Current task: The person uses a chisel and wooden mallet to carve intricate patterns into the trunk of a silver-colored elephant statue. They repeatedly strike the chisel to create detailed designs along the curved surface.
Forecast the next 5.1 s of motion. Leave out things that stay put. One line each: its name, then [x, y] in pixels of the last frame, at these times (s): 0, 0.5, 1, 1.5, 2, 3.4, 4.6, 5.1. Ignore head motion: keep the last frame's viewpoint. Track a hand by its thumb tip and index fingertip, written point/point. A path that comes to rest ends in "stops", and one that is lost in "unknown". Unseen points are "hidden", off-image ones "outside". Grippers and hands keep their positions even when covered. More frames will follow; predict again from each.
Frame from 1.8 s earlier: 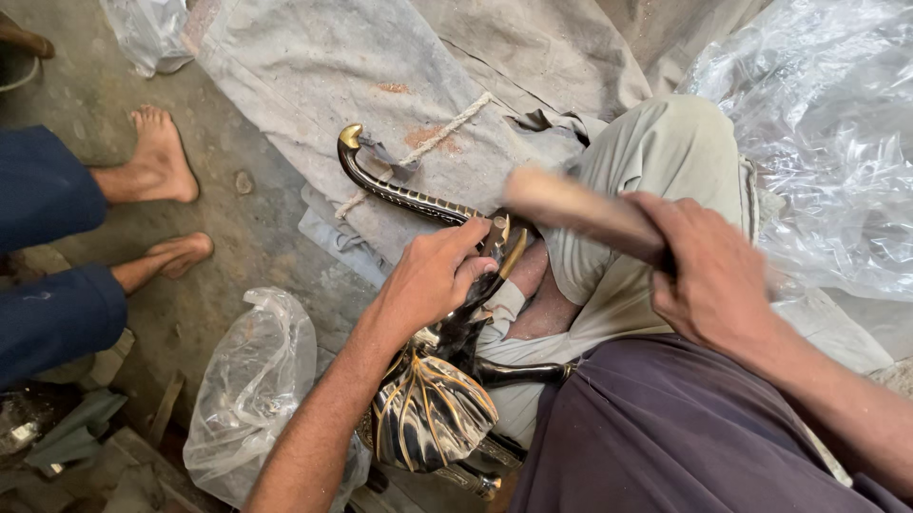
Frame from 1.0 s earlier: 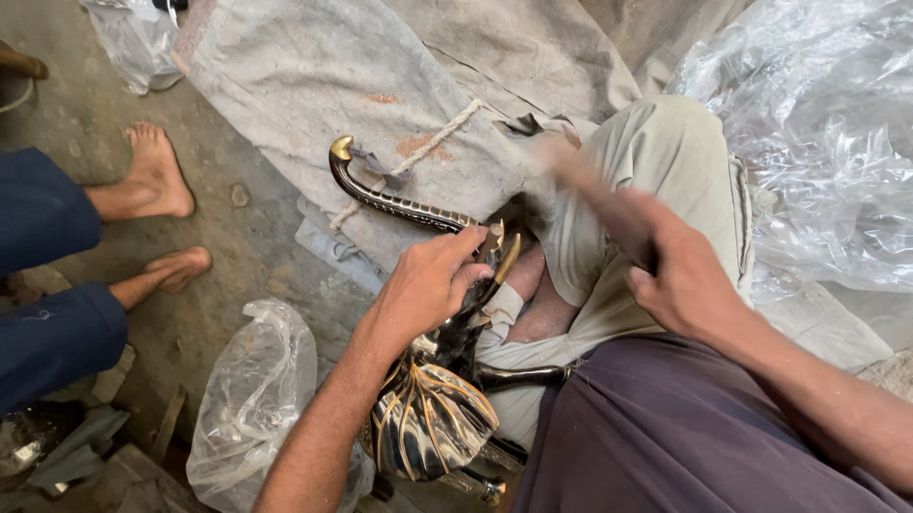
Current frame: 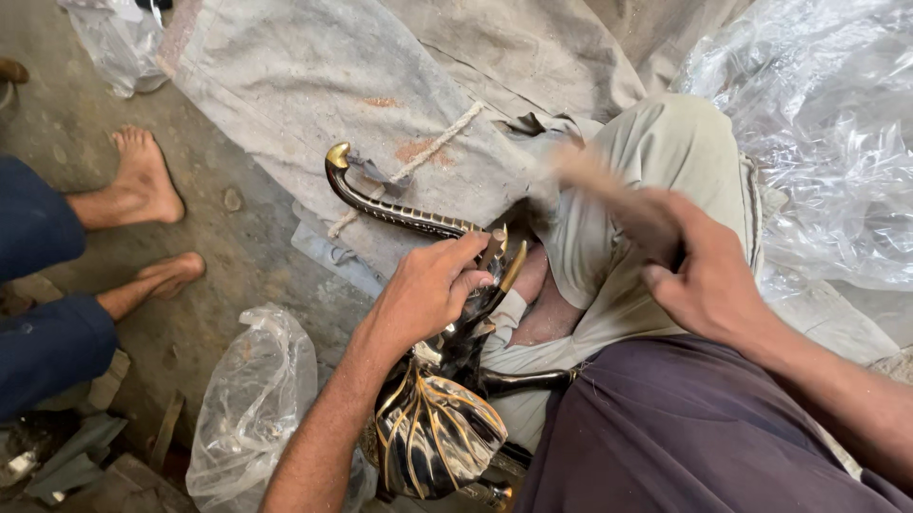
wooden mallet stick: [636, 217] [645, 240] [668, 206] [647, 204] [603, 175] [630, 199] [640, 222] [644, 228]
small metal chisel: [491, 248] [472, 245] [492, 248] [472, 240] [472, 235] [481, 239] [454, 239] [494, 258]
left hand: [488, 278]/[486, 239] [480, 260]/[472, 223] [491, 279]/[488, 242] [486, 263]/[473, 229] [485, 260]/[473, 234] [488, 267]/[479, 240] [475, 260]/[457, 247] [495, 287]/[487, 250]
right hand: [651, 271]/[644, 197] [667, 274]/[651, 207] [665, 257]/[674, 195] [680, 251]/[680, 193] [646, 199]/[620, 151] [662, 241]/[655, 180] [680, 233]/[648, 188] [651, 274]/[646, 203]

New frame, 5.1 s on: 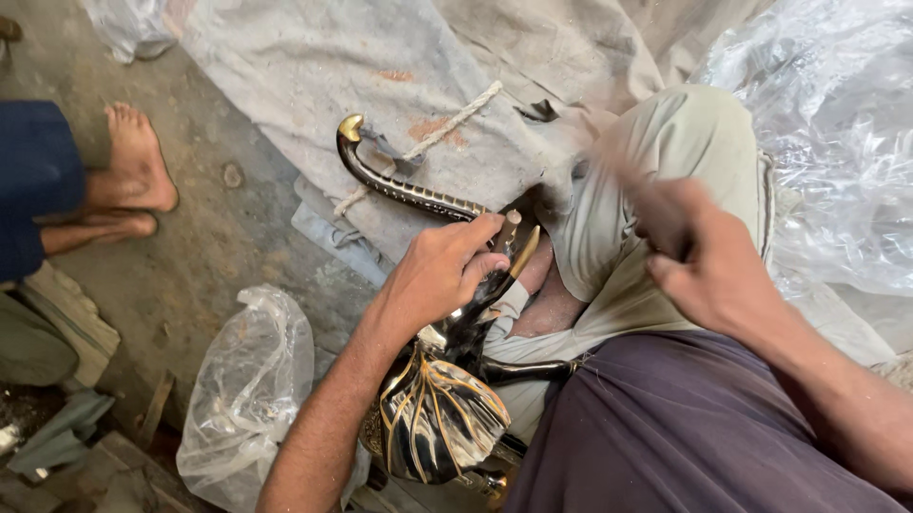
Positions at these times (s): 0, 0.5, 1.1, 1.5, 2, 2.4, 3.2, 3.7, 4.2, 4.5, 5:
wooden mallet stick: [653, 214] [664, 207] [647, 238] [649, 237] [662, 170] [627, 152] [556, 154] [547, 122] [582, 165] [555, 163] [552, 131]
small metal chisel: [505, 234] [508, 231] [508, 237] [506, 240] [444, 234] [461, 249] [458, 248] [461, 245] [463, 251] [465, 247] [454, 243]
left hand: [503, 263]/[498, 225] [505, 259]/[501, 223] [508, 259]/[509, 223] [502, 254]/[506, 221] [468, 246]/[452, 232] [486, 260]/[468, 243] [487, 267]/[469, 249] [482, 264]/[467, 252] [485, 263]/[470, 246] [486, 259]/[468, 258] [478, 260]/[461, 250]
right hand: [657, 260]/[658, 190] [669, 252]/[676, 191] [683, 272]/[669, 221] [681, 265]/[664, 212] [686, 216]/[686, 146] [671, 165]/[636, 114] [607, 138]/[560, 116] [587, 153]/[562, 105] [617, 141]/[609, 127] [609, 160]/[565, 119] [582, 165]/[565, 122]

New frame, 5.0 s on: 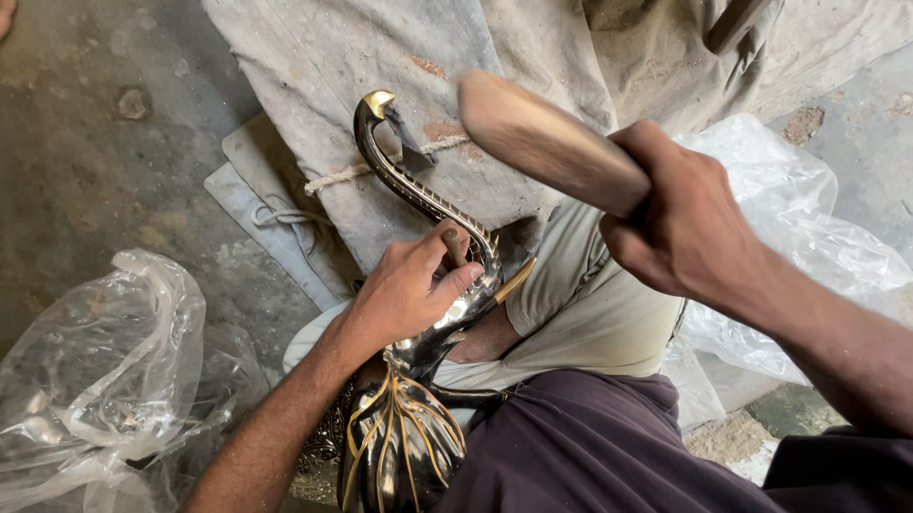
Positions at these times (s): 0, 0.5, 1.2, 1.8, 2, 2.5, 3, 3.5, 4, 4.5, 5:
wooden mallet stick: [588, 168] [598, 200] [650, 182] [669, 244] [662, 241] [658, 238] [622, 256] [641, 240] [599, 256] [618, 246] [673, 232]
small metal chisel: [455, 249] [461, 255] [444, 222] [519, 241] [519, 238] [514, 238] [513, 248] [512, 243] [509, 244] [511, 239] [480, 220]
left hand: [477, 270]/[457, 257] [479, 270]/[459, 264] [470, 245]/[445, 221] [506, 268]/[514, 230] [507, 267]/[512, 233] [507, 269]/[511, 231] [509, 271]/[502, 245] [507, 267]/[508, 235] [504, 268]/[508, 231] [504, 265]/[506, 227] [492, 250]/[486, 219]
right hand: [608, 205]/[601, 164] [636, 193]/[633, 176] [657, 230]/[690, 156] [676, 294]/[691, 226] [655, 289]/[669, 223] [651, 282]/[673, 222] [658, 284]/[646, 228] [626, 295]/[647, 224] [614, 304]/[620, 228] [610, 297]/[640, 223] [646, 290]/[677, 225]

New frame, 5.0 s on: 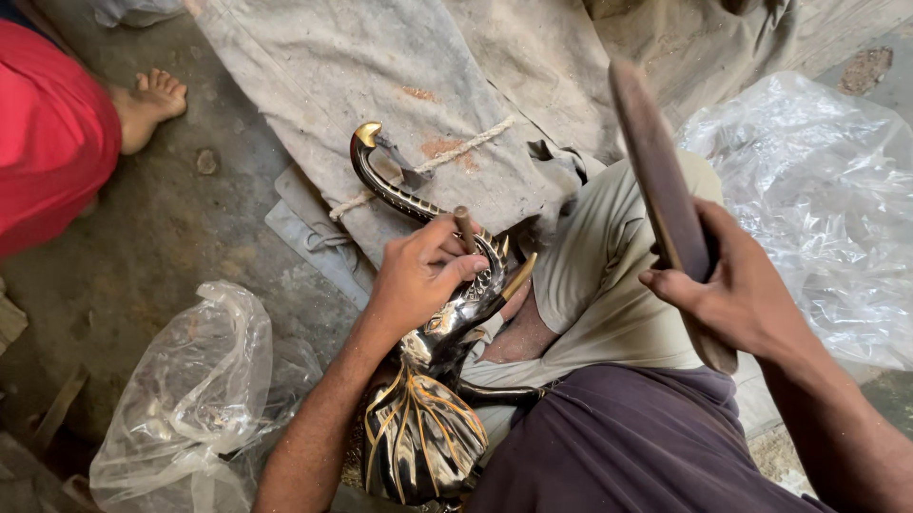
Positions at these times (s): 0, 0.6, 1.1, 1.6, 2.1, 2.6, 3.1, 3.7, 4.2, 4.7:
wooden mallet stick: [673, 217] [590, 232] [591, 236] [611, 239] [663, 199] [597, 203] [572, 227] [631, 172] [602, 183] [667, 182]
small metal chisel: [466, 232] [501, 252] [503, 247] [483, 238] [498, 243] [502, 239] [500, 253] [501, 241] [502, 240] [483, 231]
left hand: [482, 260]/[473, 230] [502, 274]/[495, 248] [504, 272]/[497, 243] [500, 258]/[491, 240] [502, 268]/[498, 231] [505, 267]/[498, 231] [503, 271]/[498, 235] [501, 264]/[500, 230] [501, 263]/[498, 229] [499, 252]/[487, 236]
right hand: [649, 281]/[680, 207] [623, 258]/[623, 231] [625, 266]/[626, 238] [634, 278]/[652, 238] [648, 272]/[678, 243] [622, 251]/[623, 198] [607, 245]/[594, 210] [609, 231]/[634, 178] [622, 243]/[622, 186] [662, 232]/[678, 168]

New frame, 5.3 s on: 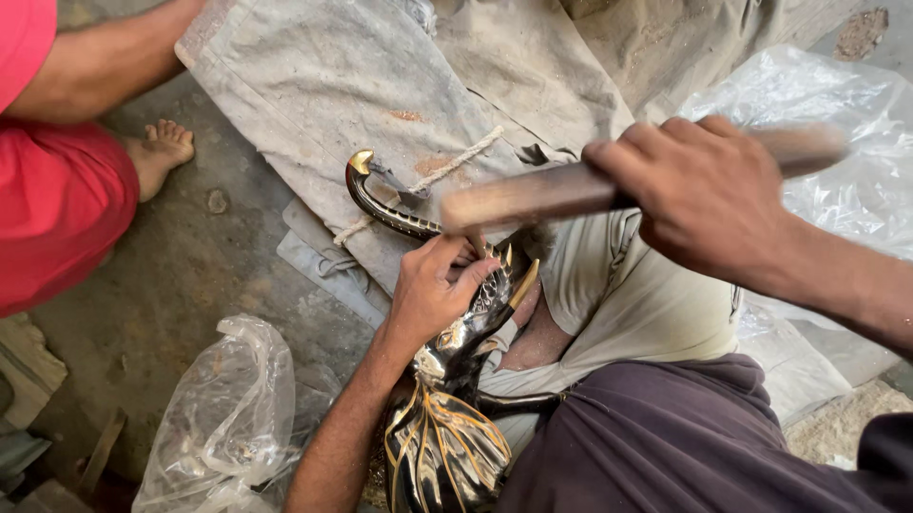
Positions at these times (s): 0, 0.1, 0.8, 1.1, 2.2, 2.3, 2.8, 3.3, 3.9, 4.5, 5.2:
wooden mallet stick: [592, 187] [591, 169] [595, 184] [606, 207] [622, 193] [641, 190] [622, 170] [586, 166] [601, 176] [608, 196] [594, 135]
right hand: [646, 177]/[603, 152] [643, 177]/[603, 124] [659, 184]/[619, 148] [666, 195]/[645, 172] [670, 187]/[641, 150] [695, 183]/[662, 149] [669, 193]/[637, 139] [633, 188]/[602, 151] [632, 209]/[609, 161] [653, 202]/[614, 162] [625, 178]/[610, 116]

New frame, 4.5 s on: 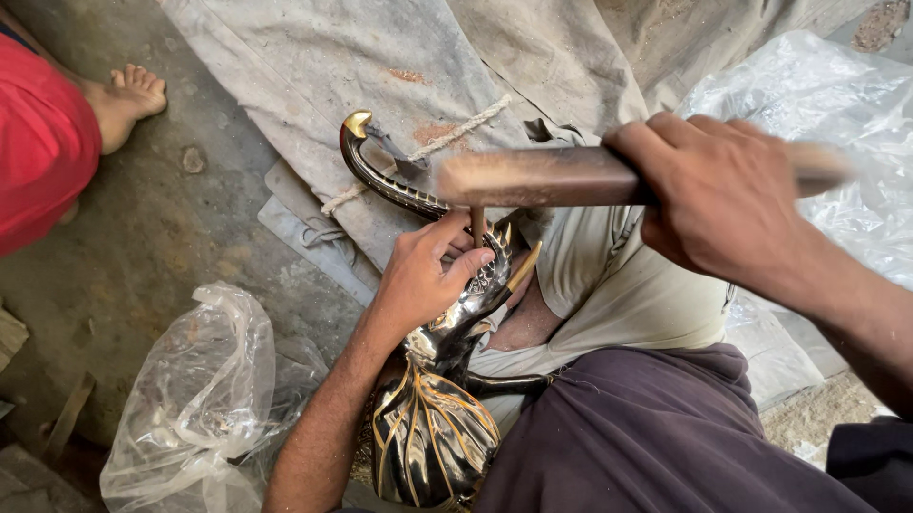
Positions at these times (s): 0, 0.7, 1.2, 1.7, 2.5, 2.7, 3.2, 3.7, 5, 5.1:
wooden mallet stick: [613, 177] [606, 109] [615, 183] [670, 218] [671, 221] [672, 216] [670, 248] [665, 251] [607, 171] [588, 165]
small metal chisel: [478, 228] [477, 216] [483, 218] [515, 240] [525, 237] [525, 237] [529, 238] [531, 238] [473, 244] [470, 239]
left hand: [487, 254]/[479, 224] [489, 247]/[482, 223] [495, 251]/[481, 224] [513, 263]/[515, 224] [514, 259]/[519, 224] [513, 260]/[519, 224] [514, 260]/[526, 223] [513, 257]/[529, 221] [494, 256]/[481, 235] [494, 257]/[477, 235]
right hand: [660, 185]/[623, 141] [636, 158]/[626, 90] [669, 184]/[648, 163] [695, 250]/[695, 196] [660, 272]/[672, 219] [657, 269]/[670, 219] [678, 273]/[681, 214] [694, 282]/[689, 222] [663, 168]/[609, 132] [639, 186]/[603, 124]

